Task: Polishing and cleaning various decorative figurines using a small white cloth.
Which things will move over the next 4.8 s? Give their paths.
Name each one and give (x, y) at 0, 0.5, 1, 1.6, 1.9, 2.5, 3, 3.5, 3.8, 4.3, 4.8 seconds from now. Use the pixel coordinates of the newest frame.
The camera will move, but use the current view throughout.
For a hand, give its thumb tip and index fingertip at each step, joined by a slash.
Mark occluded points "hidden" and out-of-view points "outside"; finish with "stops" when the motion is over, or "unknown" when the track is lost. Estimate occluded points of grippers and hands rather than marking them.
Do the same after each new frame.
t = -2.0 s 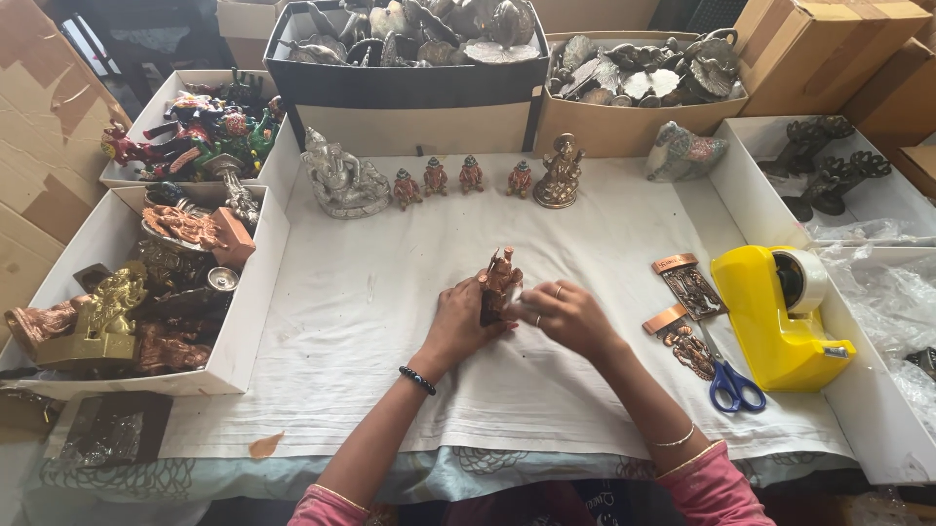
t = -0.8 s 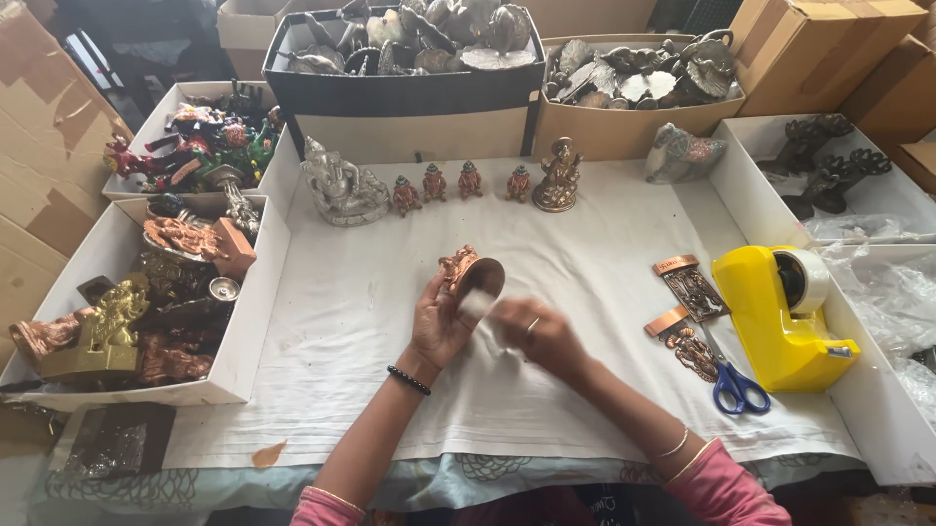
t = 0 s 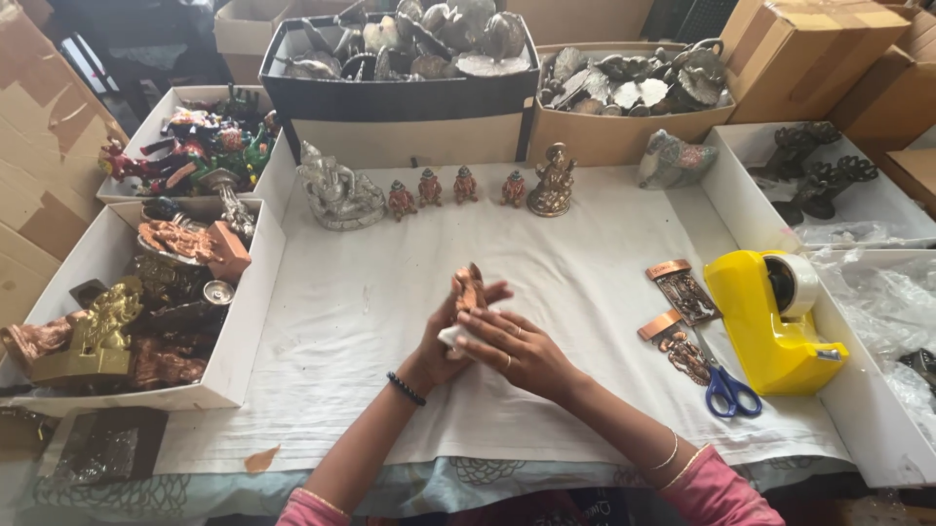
copper seated deity figurine: (468, 289) (486, 284) (479, 317) (479, 271) (585, 215) (622, 193) (631, 202) stops
small white cloth: (452, 339) (485, 306) (484, 295) (489, 382) hidden hidden hidden (512, 368) (608, 283) (573, 317) (579, 316)
rectangular copper relief plaque: (683, 291) (683, 291) (683, 291) (683, 291) (683, 291) (683, 291) (725, 305) (632, 285) (554, 293) (531, 310) (535, 324)
left hand: (452, 278)/(504, 282) (453, 282)/(502, 294) (460, 283)/(505, 297) (497, 279)/(496, 260) (622, 241)/(587, 196) (679, 212)/(631, 166) (744, 308)/(762, 266) (644, 287)/(629, 271) (570, 297)/(572, 276) (557, 341)/(562, 302) (551, 347)/(551, 323)
right hand: (478, 361)/(461, 339) (505, 324)/(485, 313) (506, 329)/(487, 292) (496, 368)/(488, 363) (493, 385)/(483, 373) (515, 375)/(522, 371) (522, 362)/(521, 346) (515, 377)/(505, 367) (623, 277)/(616, 261) (583, 306)/(577, 283) (585, 299)/(576, 287)

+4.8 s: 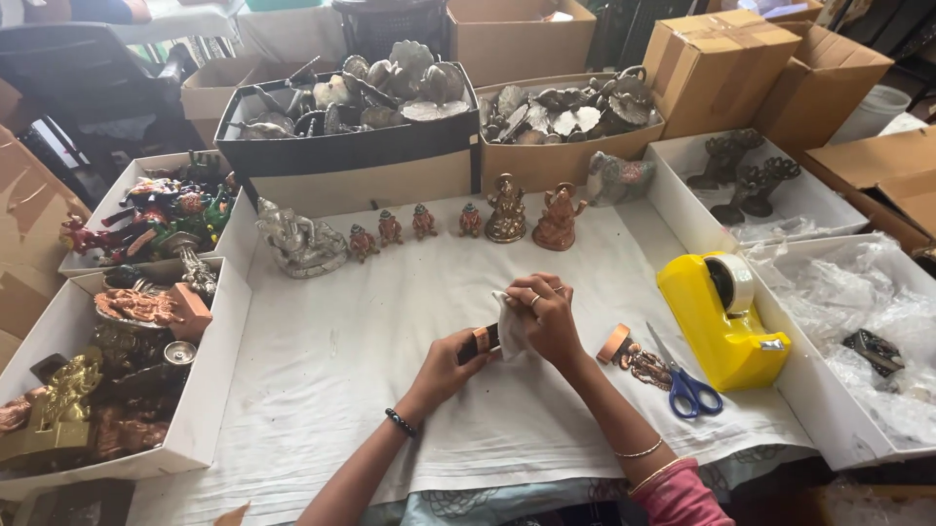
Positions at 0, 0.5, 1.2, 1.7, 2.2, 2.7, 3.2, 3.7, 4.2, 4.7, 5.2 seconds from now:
small white cloth: (509, 326) (504, 349) (503, 344) (496, 338) (508, 330) (489, 317) (488, 329) (473, 320) (481, 326) (492, 320) (500, 339)
rectangular copper relief plaque: (481, 342) (477, 344) (480, 344) (475, 340) (484, 330) (474, 334) (489, 348) (473, 350) (486, 323) stops
left hand: (488, 359)/(487, 337) (487, 360)/(487, 342) (489, 358)/(491, 337) (483, 356)/(486, 335) (479, 353)/(466, 308) (476, 359)/(464, 310) (469, 331)/(468, 339) (451, 314)/(457, 332) (463, 325)/(463, 319) (477, 348)/(473, 318) (479, 357)/(478, 320)
right hand: (512, 309)/(503, 299) (495, 333)/(488, 325) (505, 332)/(498, 325) (499, 326)/(492, 319) (506, 321)/(500, 304) (483, 351)/(473, 324) (503, 330)/(495, 319) (483, 348)/(473, 341) (483, 343)/(474, 333) (493, 332)/(487, 323) (490, 337)/(486, 328)

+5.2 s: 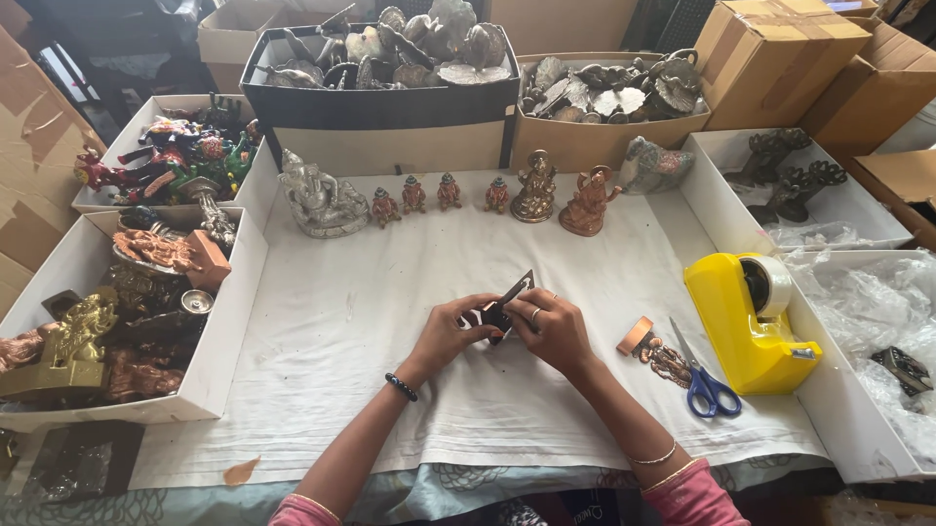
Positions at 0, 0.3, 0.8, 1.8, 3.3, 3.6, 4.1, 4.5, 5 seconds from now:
small white cloth: (521, 319) (531, 306) (535, 309) (514, 309) (491, 309) (495, 318) (510, 302) (502, 303) (552, 288)
left hand: (496, 335)/(499, 298) (498, 335)/(500, 297) (499, 337)/(502, 298) (500, 333)/(500, 295) (485, 335)/(497, 297) (482, 335)/(496, 297) (485, 335)/(497, 299) (485, 333)/(494, 302) (488, 333)/(508, 318)
right hand: (511, 315)/(508, 306) (523, 308)/(519, 298) (524, 308)/(521, 298) (516, 313)/(513, 306) (502, 330)/(489, 318) (515, 338)/(493, 324) (526, 329)/(512, 321) (498, 338)/(488, 327) (566, 291)/(550, 277)

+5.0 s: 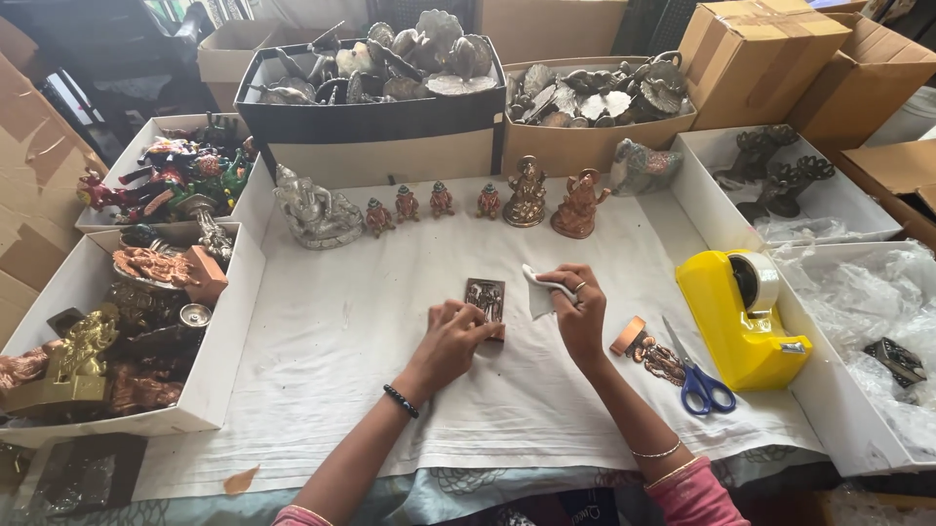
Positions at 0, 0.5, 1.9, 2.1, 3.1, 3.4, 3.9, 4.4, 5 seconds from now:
small white cloth: (541, 292) (524, 299) (493, 361) (520, 323) (487, 352) (526, 334) (530, 339) (525, 337) (488, 360)
rectangular copper relief plaque: (486, 307) (471, 320) (477, 326) (482, 330) (474, 325) (481, 330) (482, 330) (480, 327) (475, 325)
left hand: (480, 339)/(499, 324) (492, 351)/(484, 310) (482, 358)/(476, 305) (484, 360)/(476, 306) (474, 350)/(475, 302) stops
right hand: (555, 295)/(539, 282) (543, 295)/(527, 284) (499, 352)/(492, 344) (504, 333)/(500, 326) (491, 357)/(489, 350) (507, 328)/(501, 316) (514, 334)/(502, 324) (511, 342)/(502, 332) (497, 360)/(487, 354)

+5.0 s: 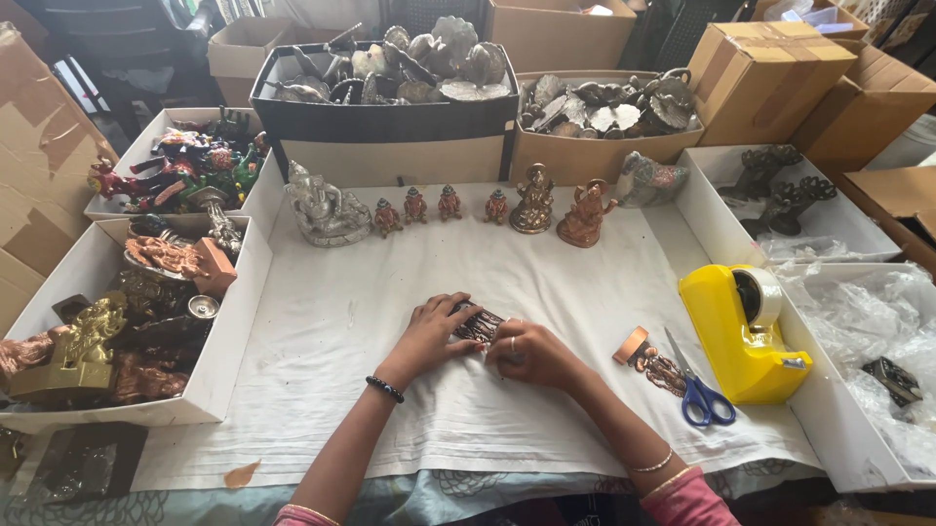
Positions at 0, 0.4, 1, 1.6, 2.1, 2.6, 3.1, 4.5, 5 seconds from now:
small white cloth: (490, 361) (488, 357) (495, 349) (521, 335) (505, 337) (496, 343) (497, 346) (513, 345) (522, 334)
right hand: (499, 362)/(489, 356) (498, 359)/(486, 351) (498, 351)/(488, 345) (512, 335)/(500, 325) (508, 347)/(497, 340) (500, 354)/(492, 348) (503, 358)/(493, 353) (505, 347)/(497, 342) (507, 339)/(500, 333)

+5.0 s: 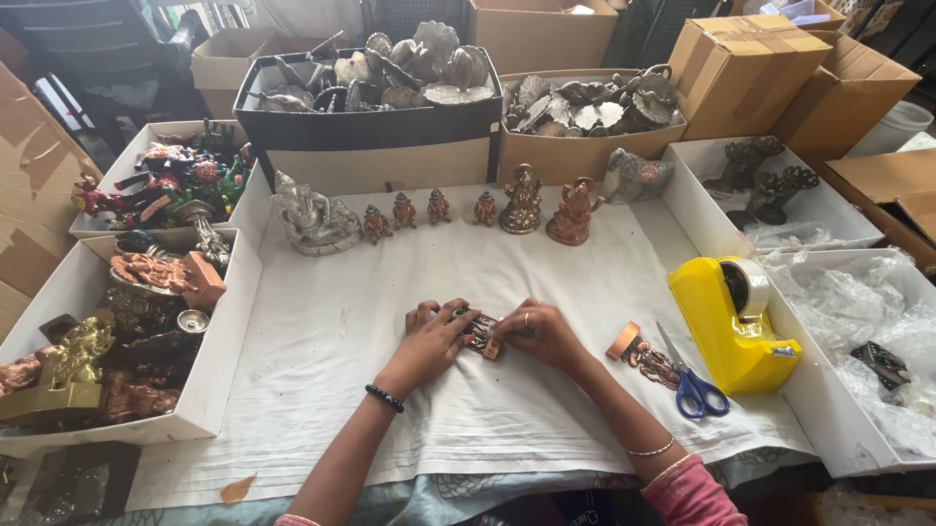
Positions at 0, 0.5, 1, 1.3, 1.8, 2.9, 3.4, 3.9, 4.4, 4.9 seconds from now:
small white cloth: (515, 336) (509, 336) (522, 327) (497, 342) (503, 349) (531, 348) (522, 351) (525, 352) (514, 342) (527, 354)
left hand: (468, 340)/(477, 312) (467, 341)/(478, 314) (465, 342)/(478, 315) (465, 341)/(477, 314) (458, 324)/(461, 291) (468, 337)/(465, 312) (474, 346)/(455, 317) (482, 363)/(469, 317) (488, 362)/(479, 311) (490, 362)/(479, 310)
right hand: (500, 341)/(493, 336) (495, 344)/(488, 336) (501, 336)/(495, 327) (492, 349)/(486, 344) (494, 358)/(485, 349) (506, 326)/(500, 314) (504, 336)/(497, 326) (495, 326)/(500, 320) (498, 321)/(498, 315) (501, 330)/(502, 326)

